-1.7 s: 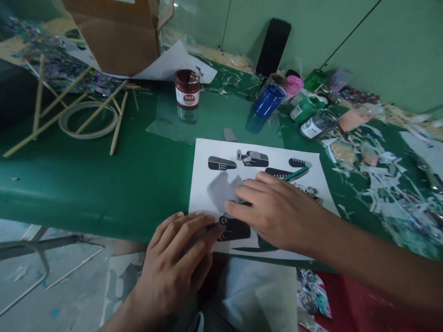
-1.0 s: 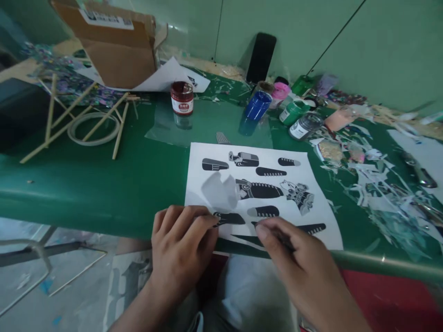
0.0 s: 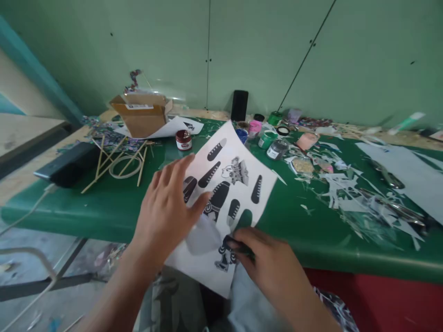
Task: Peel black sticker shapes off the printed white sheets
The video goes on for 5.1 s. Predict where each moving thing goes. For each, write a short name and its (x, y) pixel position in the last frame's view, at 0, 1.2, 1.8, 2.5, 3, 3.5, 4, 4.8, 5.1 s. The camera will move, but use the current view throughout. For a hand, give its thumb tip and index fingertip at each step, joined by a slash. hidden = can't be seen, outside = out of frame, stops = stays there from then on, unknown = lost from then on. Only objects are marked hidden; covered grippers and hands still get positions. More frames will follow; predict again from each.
white sheet printed with black shapes: (218, 203) (214, 205) (216, 208) (214, 210) (217, 195) (214, 187) stops
green craft knife: (242, 248) (266, 215) (272, 212) (288, 240) (298, 236) (278, 223) (284, 217) (289, 209) (290, 209)
black hand-shaped sticker cutout: (227, 253) (253, 222) (256, 221) (264, 217) (266, 199) (263, 196) stops
left hand: (204, 192)/(195, 159) (233, 221)/(243, 207) (241, 218)/(244, 206) (261, 212)/(256, 213) (264, 199)/(271, 201) (264, 194)/(269, 197) (260, 195)/(263, 198) stops
right hand: (238, 246)/(233, 247) (253, 213)/(248, 204) (256, 210)/(252, 193) (278, 230)/(267, 224) (285, 228)/(277, 223) (268, 216)/(267, 217) (278, 208)/(275, 212) (271, 203)/(271, 209) (274, 205)/(268, 206)

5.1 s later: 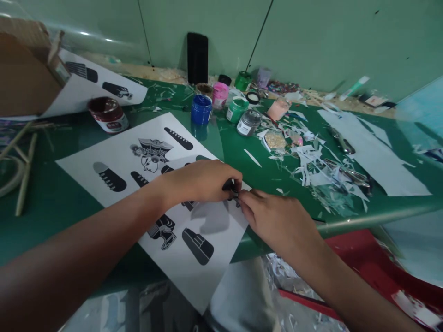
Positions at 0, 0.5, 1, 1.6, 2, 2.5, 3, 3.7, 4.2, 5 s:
white sheet printed with black shapes: (173, 189) (175, 189) (176, 192) (177, 194) (178, 194) (178, 196) (177, 207) stops
green craft knife: (267, 205) (269, 210) (274, 217) (257, 229) (257, 232) (259, 233) (271, 213) (270, 216) (278, 225) (276, 230)
left hand: (232, 194)/(237, 194) (229, 194)/(237, 192) (229, 194)/(237, 193) (235, 188)/(240, 187) (237, 185)/(241, 186) (231, 193)/(236, 196) (235, 205)/(239, 192) (234, 203)/(238, 191) (233, 203)/(238, 192) (242, 190)/(237, 191)
right hand: (248, 202)/(242, 202) (252, 206)/(247, 210) (252, 209)/(248, 215) (247, 218)/(241, 214) (245, 221)/(235, 212) (248, 222)/(237, 213) (262, 208)/(253, 201) (256, 204)/(255, 206) (256, 205)/(253, 205) (257, 209)/(252, 208)

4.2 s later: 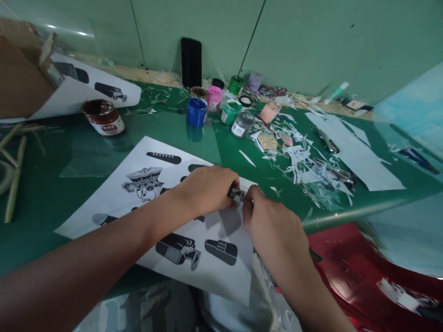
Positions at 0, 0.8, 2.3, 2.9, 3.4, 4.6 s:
green craft knife: (273, 221) (272, 226) (292, 245) (266, 231) (263, 235) (261, 194)
black hand-shaped sticker cutout: (235, 193) (234, 188) (235, 189) (235, 183) (239, 170) (231, 185)
left hand: (231, 203)/(235, 191) (239, 189)/(234, 190) (240, 192)/(232, 189) (236, 181)/(240, 176) (245, 170)/(250, 167) (230, 186)/(235, 185)
right hand: (252, 204)/(249, 204) (253, 207)/(248, 206) (262, 225)/(260, 229) (259, 226)/(254, 216) (252, 230)/(246, 219) (249, 188)/(245, 190)

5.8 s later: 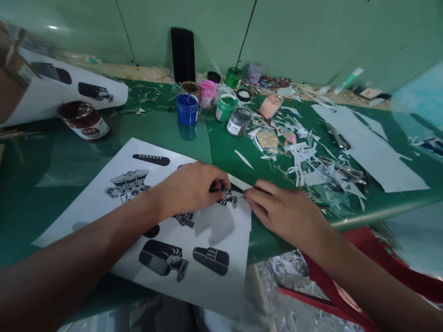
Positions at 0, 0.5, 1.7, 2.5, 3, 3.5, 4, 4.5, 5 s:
white sheet printed with black shapes: (161, 213) (161, 212) (165, 210) (170, 207) stops
green craft knife: (263, 202) (289, 211) (255, 223) (257, 236) (259, 227) (262, 226) (262, 223) (258, 210) (256, 208)
black hand-shaped sticker cutout: (223, 192) (221, 189) (218, 199) (226, 206) stops
left hand: (222, 193)/(227, 191) (224, 189)/(226, 190) (219, 206)/(226, 208) (228, 207)/(233, 203) (226, 221)/(230, 208) stops
right hand: (254, 198)/(251, 201) (275, 205)/(272, 206) (236, 217)/(231, 218) (245, 228)/(240, 229) (243, 218)/(241, 220) (244, 219)/(241, 220) (246, 218)/(242, 220) (252, 214)/(247, 218) (251, 209)/(239, 213)

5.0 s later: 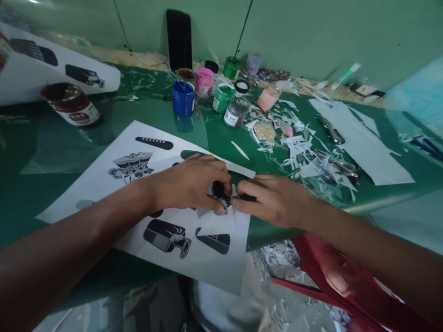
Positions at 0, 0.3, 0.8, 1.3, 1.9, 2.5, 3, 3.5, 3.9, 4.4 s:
white sheet printed with black shapes: (163, 195) (164, 194) (163, 194) (164, 194) (163, 193) (162, 197) (159, 201) (161, 197) (161, 194) (154, 171)
green craft knife: (251, 197) (250, 196) (250, 195) (257, 213) (258, 210) (261, 212) (299, 201) (299, 190) (311, 206) (273, 205)
black hand-shaped sticker cutout: (220, 194) (220, 193) (220, 193) (220, 194) (221, 193) (220, 189) (226, 180) (246, 183) (262, 192) (228, 214)
left hand: (222, 208)/(226, 197) (224, 209)/(227, 197) (223, 209)/(227, 196) (224, 209)/(227, 196) (224, 208)/(227, 195) (230, 193)/(223, 191) (235, 174)/(232, 172) (228, 199)/(242, 177) (215, 215)/(229, 183) (223, 179)/(231, 178)
right hand: (246, 199)/(234, 203) (246, 198)/(232, 202) (245, 197)/(234, 201) (243, 204)/(239, 206) (249, 206)/(243, 209) (243, 207)/(243, 203) (284, 197)/(281, 189) (282, 185)/(280, 188) (294, 198)/(287, 197) (261, 201)/(252, 198)

